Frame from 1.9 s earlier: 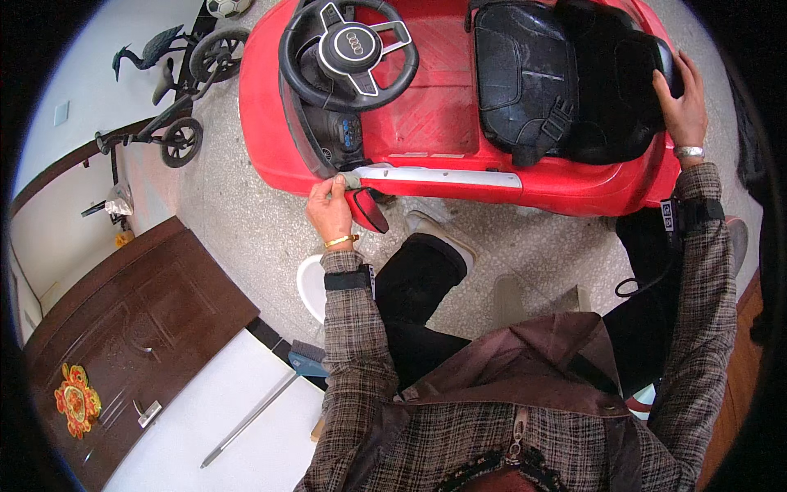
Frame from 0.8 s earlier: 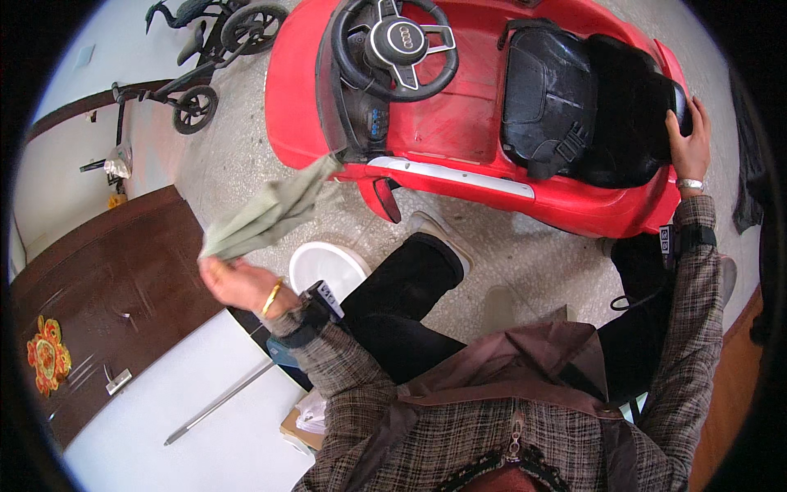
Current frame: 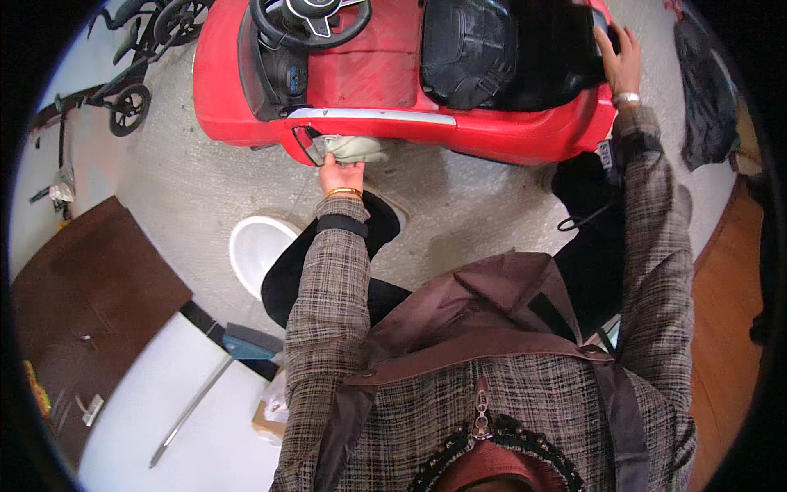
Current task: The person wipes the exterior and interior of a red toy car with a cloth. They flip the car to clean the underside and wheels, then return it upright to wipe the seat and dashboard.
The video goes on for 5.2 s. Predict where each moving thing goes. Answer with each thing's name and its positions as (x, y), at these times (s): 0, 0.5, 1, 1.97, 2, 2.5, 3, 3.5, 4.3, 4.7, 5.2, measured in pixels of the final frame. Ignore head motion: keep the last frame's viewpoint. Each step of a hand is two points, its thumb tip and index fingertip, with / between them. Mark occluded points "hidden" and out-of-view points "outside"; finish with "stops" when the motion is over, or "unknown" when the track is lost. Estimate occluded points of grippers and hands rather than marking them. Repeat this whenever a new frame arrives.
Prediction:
red ride-on toy car: (406, 64) (406, 64) (406, 64) (416, 44) (418, 46) (455, 54) (465, 38) (433, 6) outside outside outside
pale green cloth: (352, 149) (446, 143) (517, 179) (554, 174) (555, 175) (600, 190) (643, 128) (643, 42) (629, 21) (649, 24) (600, 175)
left hand: (326, 149)/(335, 143) (424, 132)/(434, 124) (450, 129)/(427, 101) (396, 153)/(395, 128) (396, 154)/(394, 128) (381, 160)/(385, 127) (368, 83)/(377, 54) outside (294, 10)/(285, 9) outside outside
right hand: (597, 32)/(611, 21) (568, 119)/(588, 95) (541, 167)/(534, 141) (565, 191)/(557, 162) (565, 192)/(557, 163) (614, 199)/(614, 165) (659, 121)/(656, 86) unknown

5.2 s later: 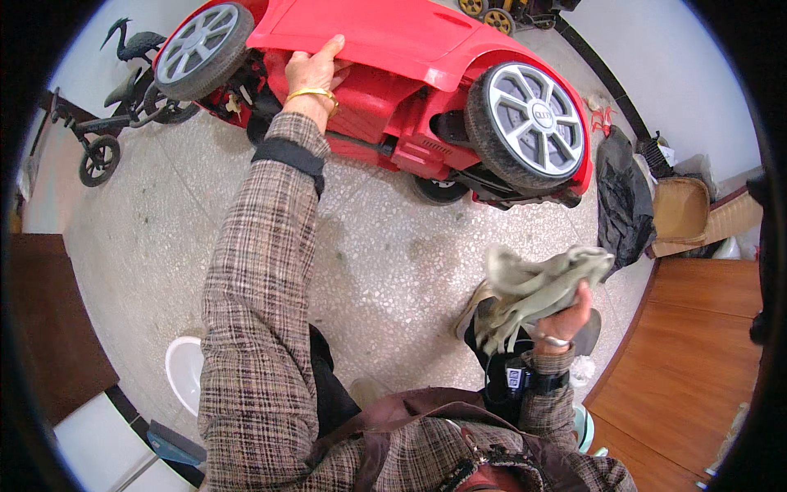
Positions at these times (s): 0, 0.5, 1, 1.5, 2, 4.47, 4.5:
pale green cloth: (539, 289) (480, 298) (454, 303) (431, 314) (421, 328) (416, 339) (416, 339)
left hand: (344, 38)/(333, 37) (319, 94)/(324, 103) (452, 350)/(439, 306) (439, 333)/(434, 317) (434, 343)/(423, 327) (425, 360)/(412, 342) (425, 360)/(411, 342)
right hand: (584, 281)/(577, 255) (500, 295)/(488, 271) (465, 302)/(451, 281) (564, 205)/(539, 197) (570, 167)/(538, 174) (578, 158)/(554, 155) (579, 158)/(554, 155)

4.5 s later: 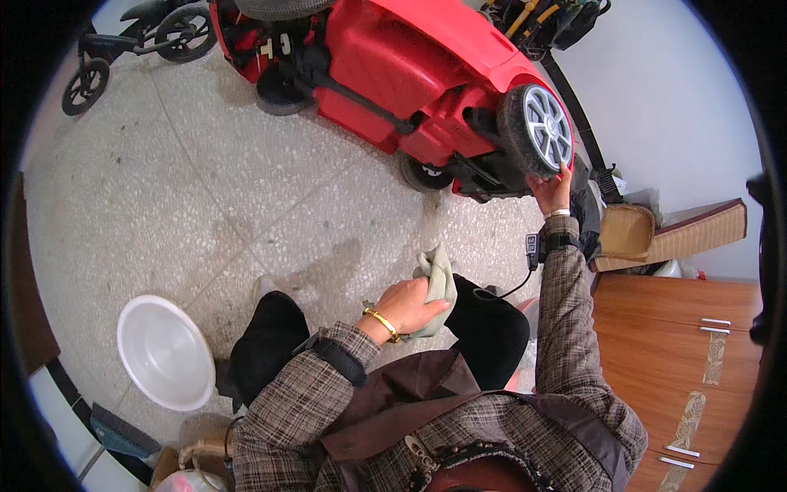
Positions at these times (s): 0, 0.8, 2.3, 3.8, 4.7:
pale green cloth: (434, 289) (436, 290) (435, 288) (436, 287) (398, 273)
left hand: (446, 306)/(425, 294) (446, 308)/(428, 295) (445, 312)/(424, 297) (447, 324)/(433, 315) (422, 286)/(423, 283)
right hand: (563, 163)/(543, 158) (561, 165)/(536, 162) (555, 160)/(532, 153) (568, 157)/(543, 152) outside/(368, 21)

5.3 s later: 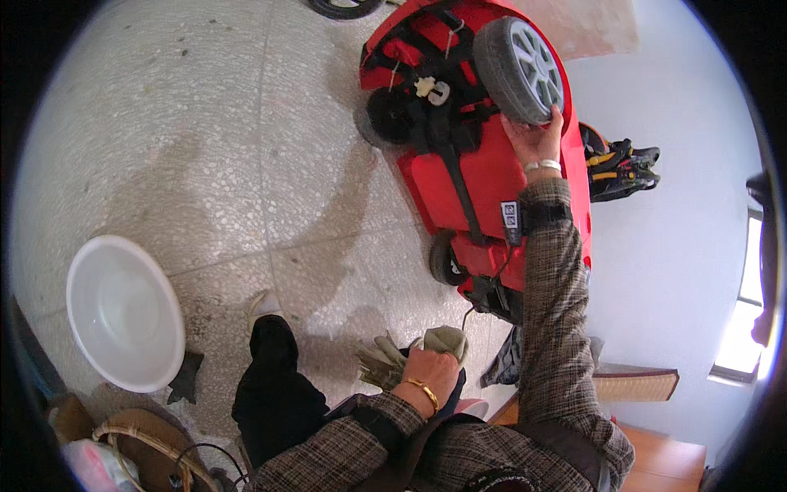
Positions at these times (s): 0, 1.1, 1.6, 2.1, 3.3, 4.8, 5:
pale green cloth: (428, 349) (430, 349) (427, 360) (429, 362) (427, 366) (434, 358) (441, 353)
left hand: (448, 368)/(441, 373) (444, 372)/(440, 371) (437, 380)/(433, 377) (427, 391)/(420, 376) (424, 396)/(422, 384) (430, 386)/(424, 370) (441, 381)/(431, 366)
right hand: (555, 104)/(527, 99) (523, 122)/(537, 106) (488, 243)/(489, 219) (566, 322)/(544, 312) (564, 311)/(546, 298) (555, 326)/(525, 312) (489, 334)/(482, 328)

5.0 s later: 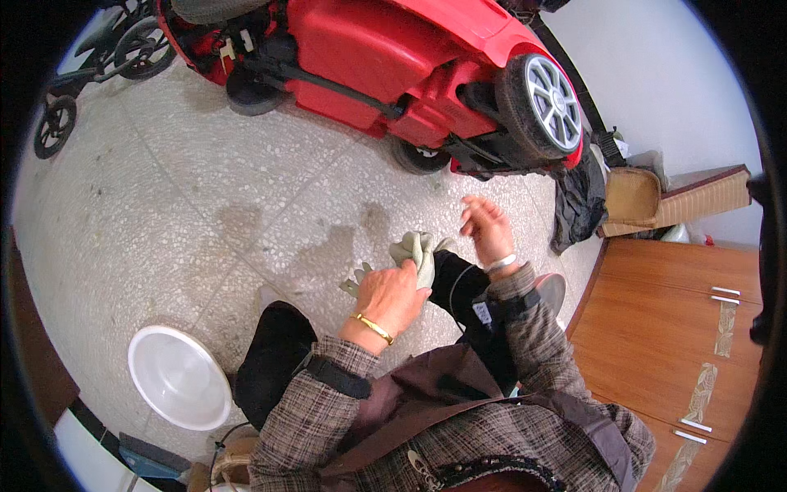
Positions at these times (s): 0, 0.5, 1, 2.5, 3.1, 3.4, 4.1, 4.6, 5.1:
pale green cloth: (411, 258) (382, 221) (394, 209) (422, 59) (384, 99) (416, 21) outside outside outside
left hand: (427, 290)/(406, 279) (413, 249)/(391, 212) (431, 263)/(409, 213) (426, 282)/(415, 263) (422, 282)/(408, 271) (423, 284)/(410, 270) (407, 287)/(398, 264) (405, 282)/(394, 261) (411, 287)/(404, 266)
right hand: (473, 204)/(462, 202) (412, 254)/(404, 201) (417, 232)/(410, 210) (452, 92)/(439, 65) (418, 105)/(398, 94) (463, 40)/(452, 7) (376, 11)/outside outside (404, 5)/outside

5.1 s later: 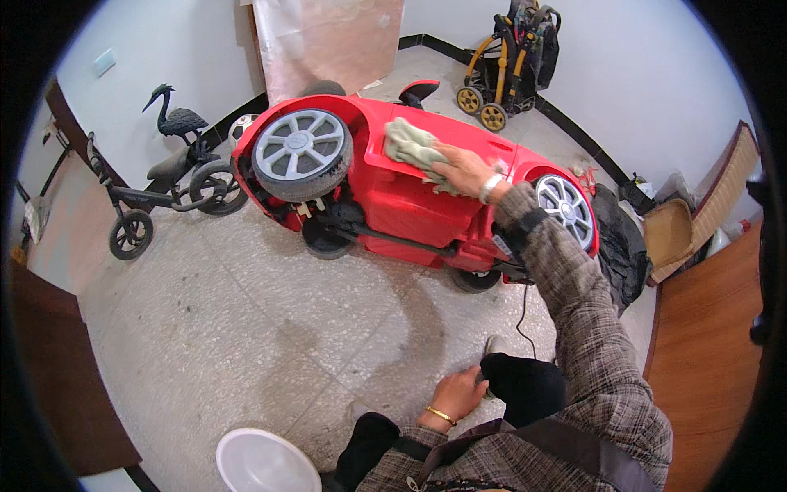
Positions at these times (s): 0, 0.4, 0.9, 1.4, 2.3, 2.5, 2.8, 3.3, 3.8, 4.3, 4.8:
pale green cloth: (416, 148) (355, 132) (485, 180) (488, 226) (544, 157) (526, 151) (503, 158) (575, 186) (591, 226) stops
left hand: (484, 384)/(477, 368) (479, 383)/(471, 368) (489, 383)/(480, 367) (481, 379)/(473, 363) (490, 374)/(481, 361) (489, 377)/(480, 365) (488, 377)/(480, 363) (485, 380)/(478, 366) (474, 381)/(468, 367) (438, 251)/(429, 243) (401, 169)/(393, 177)
right hand: (436, 165)/(432, 154) (373, 150)/(372, 133) (498, 209)/(502, 191) (507, 204)/(503, 191) (562, 175)/(552, 160) (548, 164)/(534, 153) (529, 169)/(517, 155) (587, 206)/(578, 188) (594, 249)/(592, 231) (581, 239)/(590, 227) (584, 246)/(595, 236)

